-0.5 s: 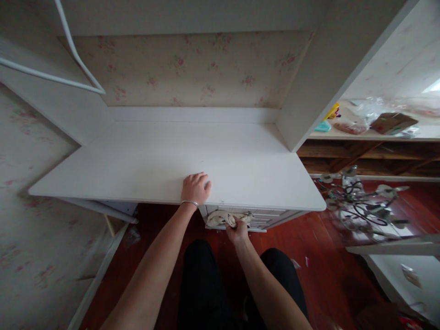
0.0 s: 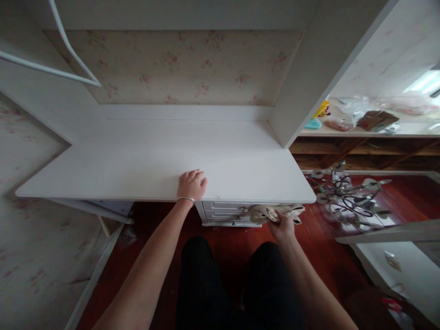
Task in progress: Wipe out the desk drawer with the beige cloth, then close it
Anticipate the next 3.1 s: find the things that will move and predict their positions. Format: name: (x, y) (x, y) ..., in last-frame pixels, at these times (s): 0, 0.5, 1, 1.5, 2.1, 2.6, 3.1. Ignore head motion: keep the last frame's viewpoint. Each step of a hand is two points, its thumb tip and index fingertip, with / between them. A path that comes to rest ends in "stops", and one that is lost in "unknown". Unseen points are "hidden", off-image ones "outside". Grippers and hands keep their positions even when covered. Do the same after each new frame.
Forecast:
beige cloth: (275, 214) (238, 210) (215, 214) (277, 212) (224, 210) (237, 215) (272, 213)
right hand: (274, 212)/(277, 206) (238, 209)/(241, 202) (214, 211)/(217, 208) (273, 209)/(277, 206) (221, 207)/(224, 199) (235, 210)/(239, 212) (268, 209)/(274, 204)

